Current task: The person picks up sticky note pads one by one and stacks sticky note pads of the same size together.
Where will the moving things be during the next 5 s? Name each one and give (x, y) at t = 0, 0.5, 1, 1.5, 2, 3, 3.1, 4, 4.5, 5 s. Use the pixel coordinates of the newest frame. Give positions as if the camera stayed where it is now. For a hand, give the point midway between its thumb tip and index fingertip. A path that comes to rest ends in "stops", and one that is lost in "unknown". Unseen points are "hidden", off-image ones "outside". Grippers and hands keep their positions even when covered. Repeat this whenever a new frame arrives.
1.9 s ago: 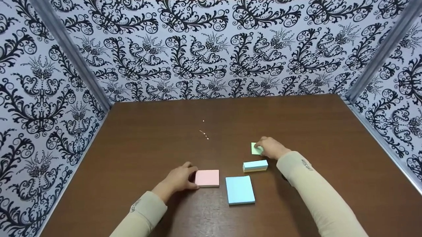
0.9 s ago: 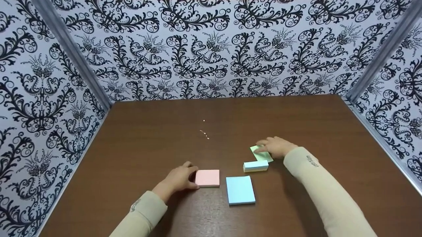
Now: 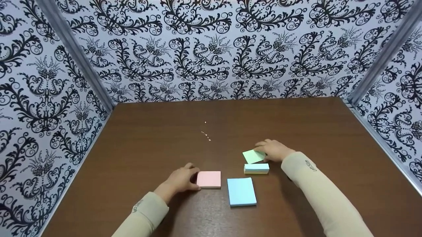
green square sticky note pad: (254, 156) (254, 155) (254, 152) (233, 148) (212, 163) (208, 178) stops
right hand: (260, 157) (261, 156) (262, 156) (241, 151) (220, 167) (217, 183) (217, 183) (217, 184) (217, 179) (220, 185)

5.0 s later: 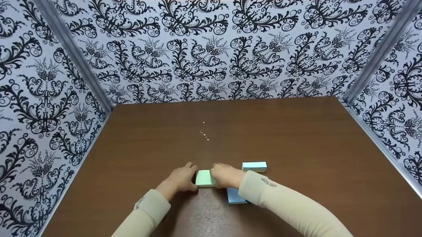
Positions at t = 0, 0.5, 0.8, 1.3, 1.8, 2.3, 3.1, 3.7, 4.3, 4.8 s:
right hand: (218, 184) (218, 182) (218, 178) (216, 183) (216, 182) (215, 184) (219, 183) (211, 175) (216, 182) (217, 182)

